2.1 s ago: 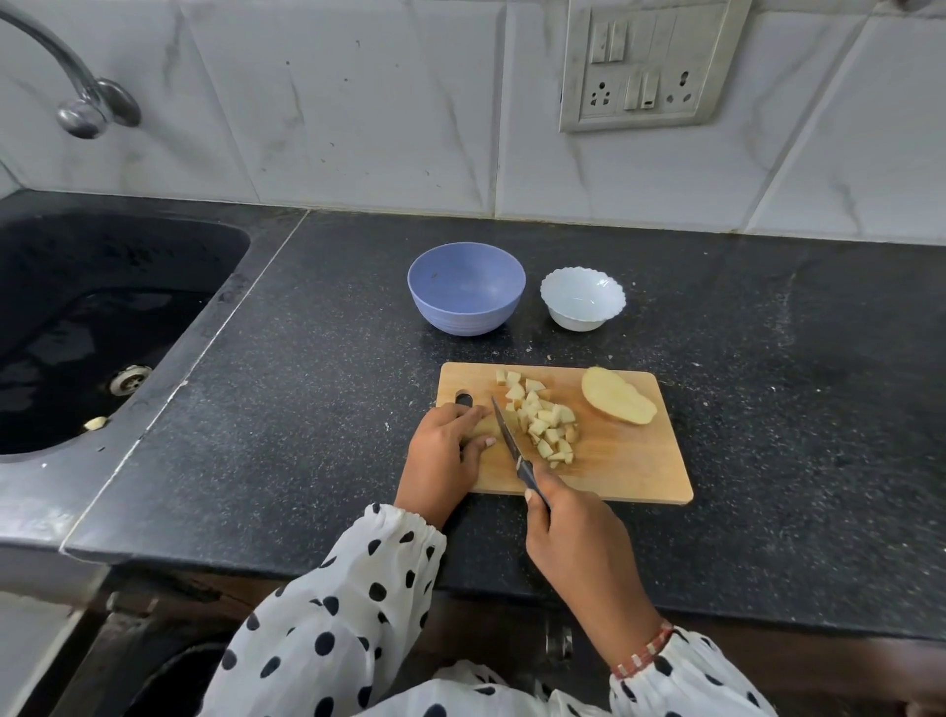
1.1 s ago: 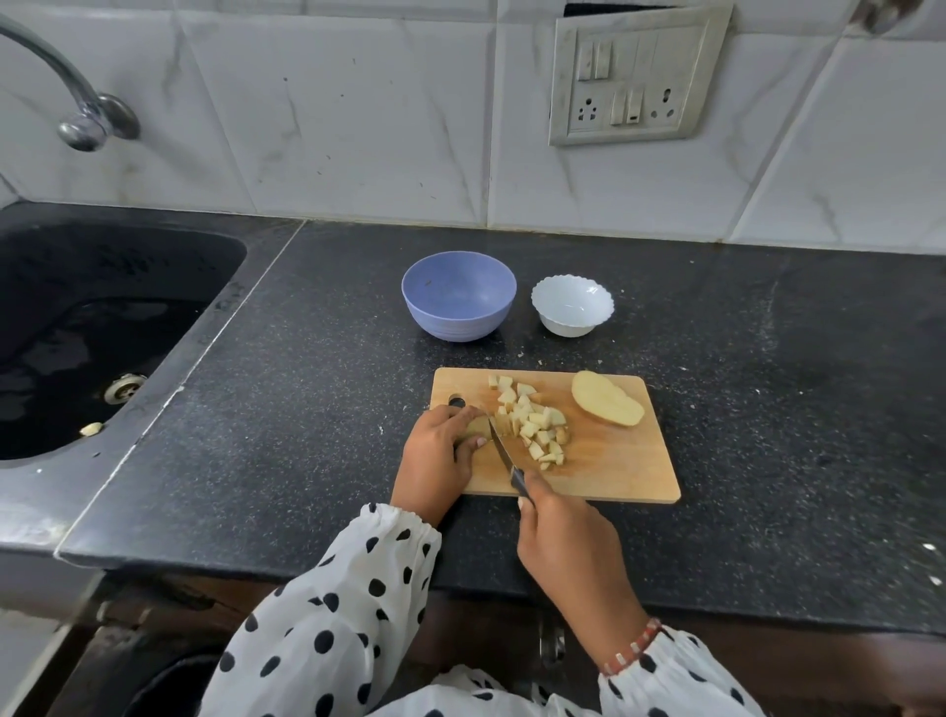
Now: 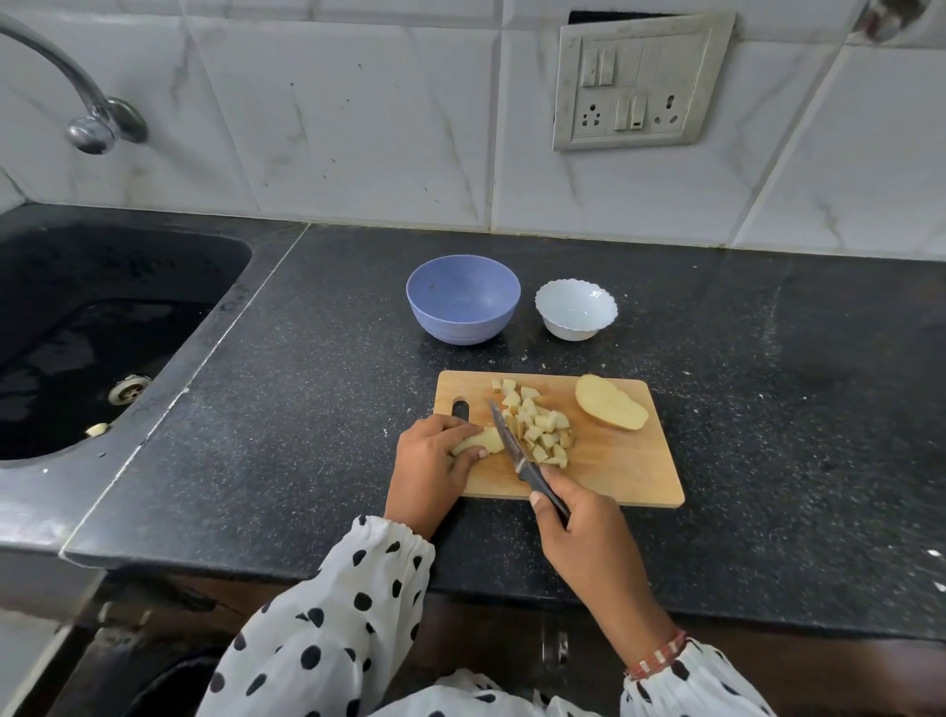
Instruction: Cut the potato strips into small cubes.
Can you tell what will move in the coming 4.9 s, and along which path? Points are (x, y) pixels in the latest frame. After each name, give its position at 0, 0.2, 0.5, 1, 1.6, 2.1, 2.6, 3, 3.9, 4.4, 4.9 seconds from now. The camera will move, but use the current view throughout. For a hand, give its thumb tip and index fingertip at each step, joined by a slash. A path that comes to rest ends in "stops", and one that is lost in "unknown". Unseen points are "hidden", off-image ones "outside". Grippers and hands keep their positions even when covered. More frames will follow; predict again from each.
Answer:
right hand: (534, 481)/(537, 446) (530, 477)/(535, 440) (522, 472)/(525, 432) (527, 500)/(526, 448) (526, 478)/(529, 433) (516, 476)/(520, 431) (530, 491)/(533, 444) (516, 481)/(520, 437) (522, 493)/(526, 447) (521, 477)/(525, 434) (517, 477)/(520, 428)

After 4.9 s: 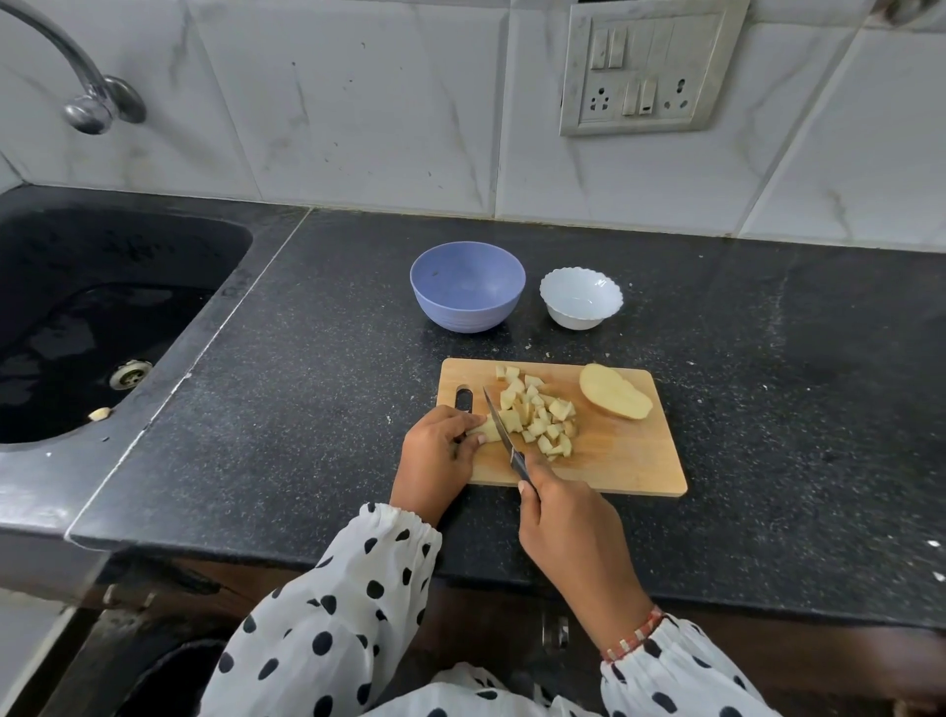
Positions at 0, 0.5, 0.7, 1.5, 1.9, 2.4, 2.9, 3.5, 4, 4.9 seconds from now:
small knife with black handle: (514, 455) (510, 455) (511, 457) (512, 450) (510, 450) (521, 466) (512, 455) (509, 455) (534, 455) (512, 455)
right hand: (521, 464)/(525, 416) (516, 467)/(520, 423) (517, 476)/(520, 426) (518, 458)/(522, 418) (517, 462)/(521, 419) (529, 477)/(529, 428) (524, 460)/(527, 416) (514, 471)/(515, 425) (543, 461)/(543, 418) (522, 467)/(523, 423)

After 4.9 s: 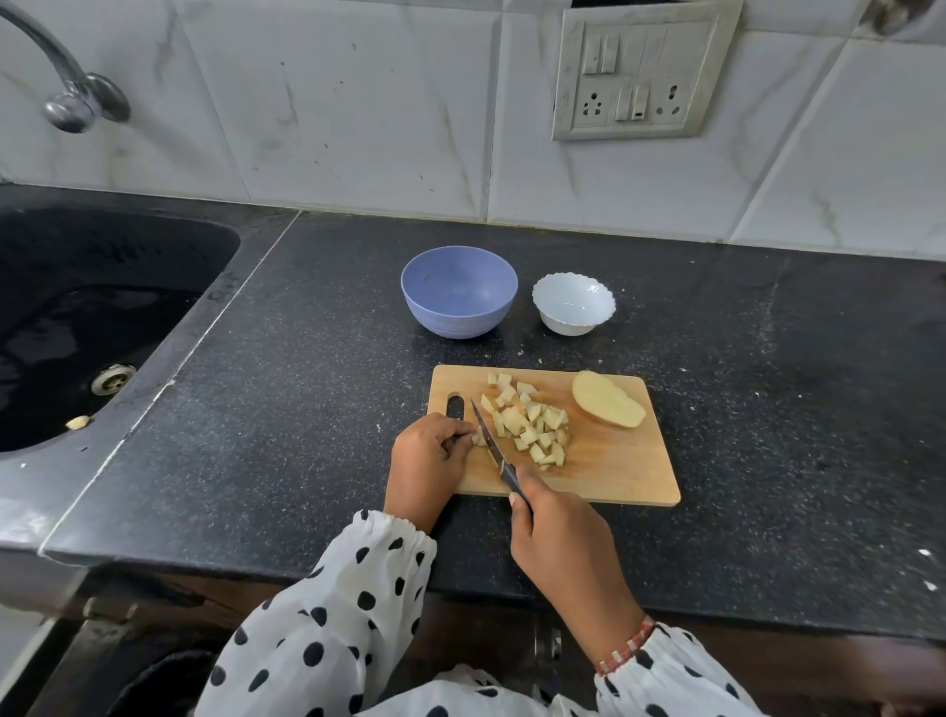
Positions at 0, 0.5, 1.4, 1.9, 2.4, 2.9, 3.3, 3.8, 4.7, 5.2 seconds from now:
small knife with black handle: (504, 466) (510, 483) (553, 443) (544, 446) (546, 442) (523, 454) (520, 455) (516, 459) (554, 442) (556, 444)
left hand: (473, 439)/(474, 430) (471, 438)/(473, 434) (471, 427)/(485, 415) (497, 437)/(499, 426) (494, 434)/(497, 421) (486, 425)/(482, 424) (476, 419)/(478, 417) (486, 441)/(479, 423) (498, 445)/(493, 427) (505, 428)/(513, 406)
right hand: (514, 478)/(515, 432) (523, 500)/(514, 444) (568, 463)/(533, 463) (559, 465)/(541, 456) (558, 453)/(546, 435) (532, 468)/(536, 429) (527, 467)/(532, 427) (523, 468)/(526, 426) (561, 455)/(555, 428) (565, 460)/(559, 433)

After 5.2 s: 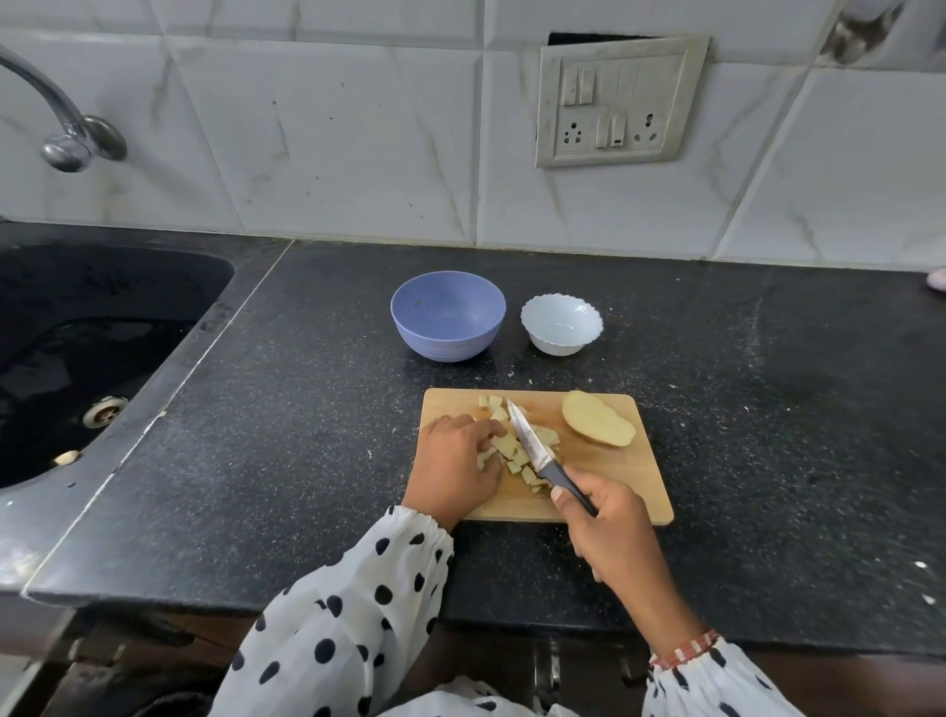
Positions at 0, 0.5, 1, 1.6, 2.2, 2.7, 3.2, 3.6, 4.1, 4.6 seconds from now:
small knife with black handle: (547, 466) (547, 468) (553, 468) (556, 465) (495, 523) (529, 495) (528, 486) (520, 483) (508, 487) (510, 486)
small potato piece: hidden hidden hidden (477, 412) (432, 420) (441, 423) (485, 460) (475, 454) (477, 450) (480, 449)
left hand: (496, 450)/(504, 428) (510, 453)/(507, 427) (518, 453)/(520, 424) (480, 418)/(479, 408) (430, 416)/(435, 418) (442, 419)/(443, 420) (493, 455)/(472, 461) (458, 448)/(464, 440) (470, 445)/(467, 436) (470, 452)/(474, 427)
right hand: (556, 482)/(550, 454) (556, 486)/(554, 454) (562, 485)/(563, 454) (563, 487)/(558, 454) (509, 529)/(504, 487) (539, 509)/(537, 470) (541, 497)/(543, 465) (533, 492)/(536, 459) (516, 496)/(518, 455) (515, 495)/(519, 450)

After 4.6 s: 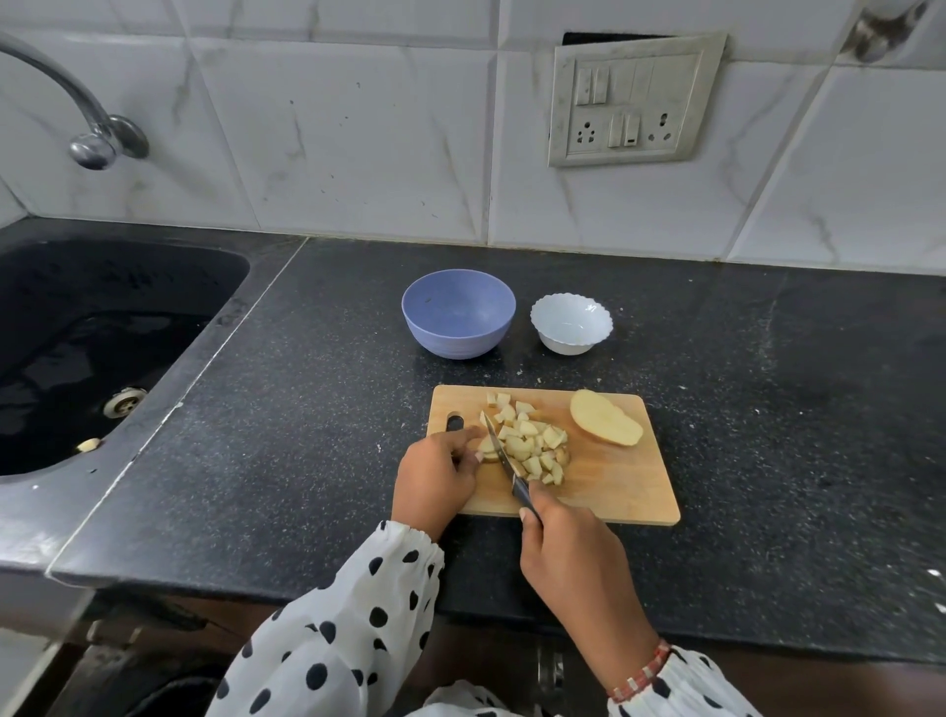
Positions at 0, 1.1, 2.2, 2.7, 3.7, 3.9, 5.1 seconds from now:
small knife with black handle: (516, 482) (514, 479) (513, 497) (546, 473) (580, 460) (576, 456) (497, 484)
left hand: (477, 448)/(482, 424) (487, 458)/(486, 437) (486, 456)/(484, 441) (489, 463)/(491, 441) (488, 428)/(500, 408) (485, 425)/(492, 408) (467, 462)/(467, 444)
right hand: (521, 491)/(526, 446) (519, 488)/(525, 449) (519, 508)/(525, 461) (561, 481)/(544, 481) (593, 481)/(567, 482) (588, 473)/(570, 467) (502, 498)/(507, 454)

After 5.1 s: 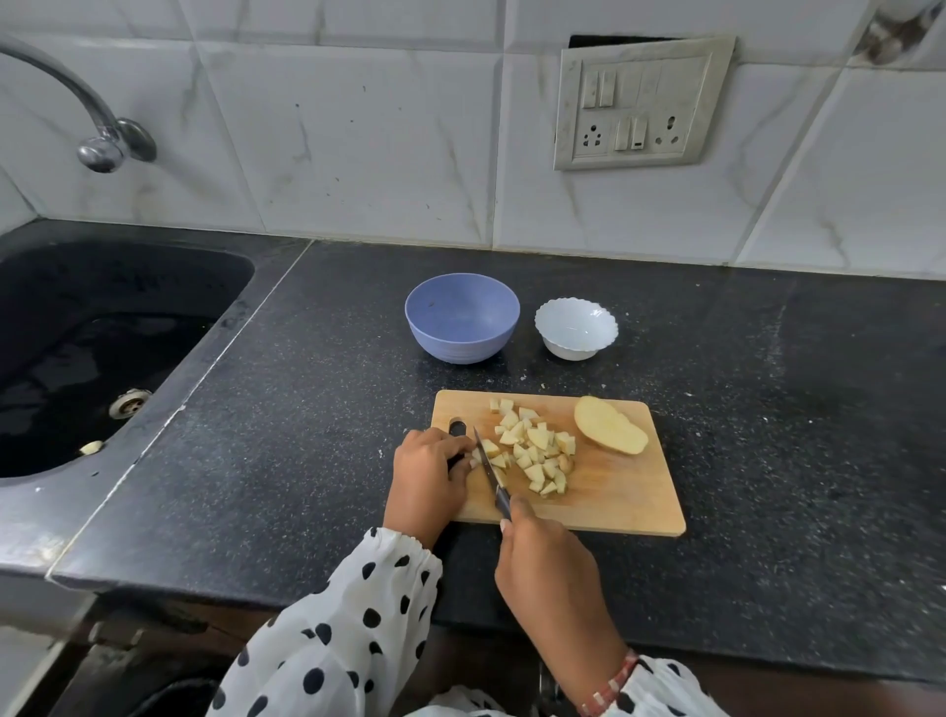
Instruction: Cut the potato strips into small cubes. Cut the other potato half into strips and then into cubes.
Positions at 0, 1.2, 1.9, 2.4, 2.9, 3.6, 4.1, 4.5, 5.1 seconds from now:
small knife with black handle: (500, 492) (552, 494) (580, 457) (590, 467) (590, 462) (672, 450) (688, 440) (625, 454) (556, 496)
potato half: (610, 426) (610, 426) (610, 426) (610, 426) (610, 426) (610, 426) (609, 419) (533, 389) (466, 430)
left hand: (470, 468)/(470, 450) (476, 458)/(475, 459) (460, 464)/(470, 446) (521, 462)/(515, 422) (538, 458)/(537, 423) (590, 447)/(628, 397) (614, 440)/(629, 399) (553, 410)/(546, 358) (483, 446)/(455, 398)
right hand: (505, 506)/(510, 461) (568, 518)/(541, 520) (594, 476)/(568, 478) (601, 480)/(586, 463) (599, 475)/(584, 460) (682, 468)/(673, 444) (695, 457)/(689, 434) (632, 476)/(619, 459) (561, 515)/(562, 511)

